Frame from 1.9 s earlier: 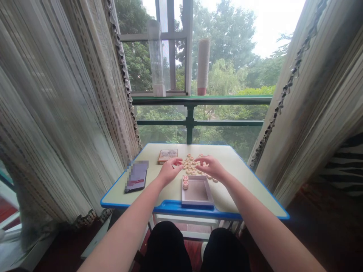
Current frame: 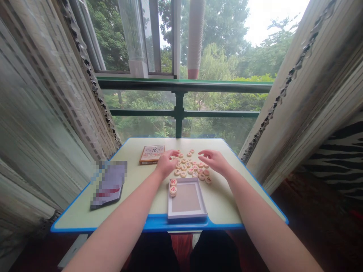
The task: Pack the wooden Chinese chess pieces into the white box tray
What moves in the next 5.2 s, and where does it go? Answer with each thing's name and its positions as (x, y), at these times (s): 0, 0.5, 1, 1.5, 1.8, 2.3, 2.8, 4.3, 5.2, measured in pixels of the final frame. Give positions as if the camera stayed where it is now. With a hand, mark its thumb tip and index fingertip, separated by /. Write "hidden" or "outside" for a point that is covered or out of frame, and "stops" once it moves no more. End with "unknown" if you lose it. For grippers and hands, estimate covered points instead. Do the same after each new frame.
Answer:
left hand: (176, 160)/(180, 155) (184, 158)/(185, 156) (202, 149)/(203, 149) (199, 156)/(200, 155) (193, 153)/(198, 154) (193, 154)/(198, 155) (202, 157)/(202, 158) (205, 157)/(204, 158) (206, 155)/(205, 156)
right hand: (200, 156)/(198, 155) (206, 153)/(203, 151) (210, 155)/(208, 155) (210, 158)/(209, 159) (212, 158)/(210, 159) (211, 160)/(209, 158) (207, 160)/(208, 159) (206, 157)/(206, 157) (206, 157)/(206, 156)

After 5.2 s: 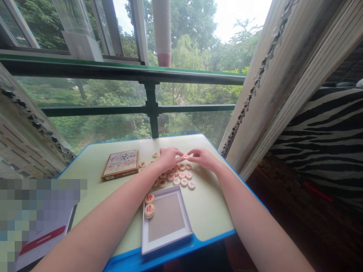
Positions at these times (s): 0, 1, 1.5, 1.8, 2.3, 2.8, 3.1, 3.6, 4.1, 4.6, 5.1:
round wooden chess piece with red 炮 character: (185, 156) (183, 155) (176, 162) (166, 177) (149, 216) (147, 219) (150, 222) (150, 227) stops
left hand: (186, 156)/(185, 157) (183, 156)/(183, 157) (175, 163)/(176, 162) (166, 181)/(166, 174) (148, 228)/(151, 212) (144, 235)/(148, 214) (141, 231)/(142, 219) (141, 227)/(145, 221) (133, 227)/(142, 222) (133, 226)/(141, 222) (133, 224)/(141, 219)
right hand: (187, 158)/(186, 157) (184, 157)/(184, 156) (177, 165)/(177, 162) (168, 183)/(167, 176) (155, 222)/(154, 211) (152, 225)/(152, 212) (156, 228)/(158, 217) (152, 237)/(154, 226) (150, 240)/(153, 226) (150, 239)/(153, 228) (153, 233)/(153, 230)

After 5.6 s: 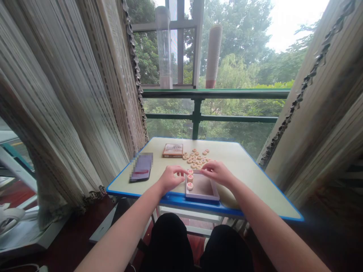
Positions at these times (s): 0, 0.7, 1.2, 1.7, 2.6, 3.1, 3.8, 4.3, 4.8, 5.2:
left hand: (183, 177)/(189, 174) (192, 163)/(196, 160) (192, 155)/(194, 148) (210, 149)/(210, 146) (211, 156)/(213, 156) (212, 158)/(213, 158) (211, 157)/(211, 158) (204, 153)/(208, 155) (208, 157)/(208, 157) (212, 159)/(210, 159)
right hand: (201, 170)/(202, 173) (215, 160)/(214, 162) (215, 154)/(215, 152) (220, 154)/(219, 153) (221, 161)/(220, 159) (220, 161)/(220, 160) (217, 163)/(216, 163) (214, 161)/(212, 159) (216, 159)/(215, 158) (212, 160)/(213, 160)

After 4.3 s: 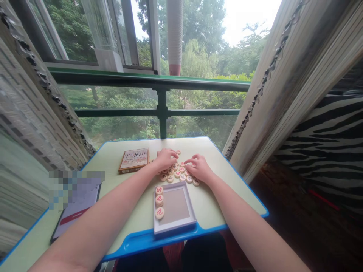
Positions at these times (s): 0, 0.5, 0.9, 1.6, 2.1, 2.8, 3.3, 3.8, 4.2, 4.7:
round wooden chess piece with red 車 character: (183, 164) (183, 164) (184, 164) (185, 157) (185, 158) (183, 158) (179, 165) (168, 182) (164, 199) (166, 200)
left hand: (175, 158)/(179, 159) (179, 162)/(179, 161) (184, 163)/(182, 163) (185, 159)/(185, 156) (184, 160)/(185, 158) (183, 160)/(182, 157) (178, 167)/(178, 165) (168, 189)/(167, 184) (164, 208)/(162, 201) (160, 212)/(156, 190)
right hand: (186, 165)/(184, 163) (188, 163)/(187, 161) (184, 165)/(185, 163) (187, 158)/(186, 156) (187, 160)/(186, 156) (185, 159)/(184, 157) (180, 167)/(179, 165) (172, 187)/(170, 182) (167, 206)/(165, 198) (169, 209)/(167, 201)

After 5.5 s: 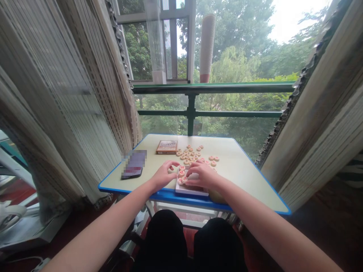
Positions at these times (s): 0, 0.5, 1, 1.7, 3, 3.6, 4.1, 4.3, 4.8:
left hand: (177, 175)/(180, 166) (177, 175)/(180, 168) (178, 175)/(180, 169) (179, 175)/(181, 170) (191, 145)/(190, 145) (195, 147)/(196, 147) (187, 145)/(191, 144) stops
right hand: (186, 184)/(187, 179) (182, 182)/(185, 178) (182, 183)/(183, 178) (181, 182)/(184, 178) (206, 150)/(206, 151) (207, 145)/(205, 144) (201, 149)/(198, 148) (195, 151)/(192, 150) (209, 148)/(207, 148)

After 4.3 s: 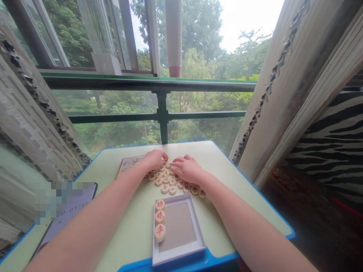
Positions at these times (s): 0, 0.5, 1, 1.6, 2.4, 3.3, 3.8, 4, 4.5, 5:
round wooden chess piece with red marking: hidden hidden (202, 173) (198, 173) (197, 170) (191, 165) (191, 164) (190, 166) (187, 163) (183, 161)
left hand: (165, 161)/(168, 161) (163, 161)/(168, 158) (172, 161)/(177, 158) (189, 172)/(190, 174) (187, 167)/(187, 170) (187, 169)/(188, 167) (192, 166)/(189, 164) (191, 167)/(188, 165) (188, 165)/(184, 163) (187, 162)/(182, 161)
right hand: (173, 168)/(169, 166) (190, 160)/(187, 160) (208, 176)/(204, 173) (201, 177)/(199, 172) (197, 174)/(197, 170) (192, 167)/(192, 165) (194, 167)/(191, 164) (193, 169)/(191, 167) (189, 165)/(187, 162) (186, 163)/(185, 161)

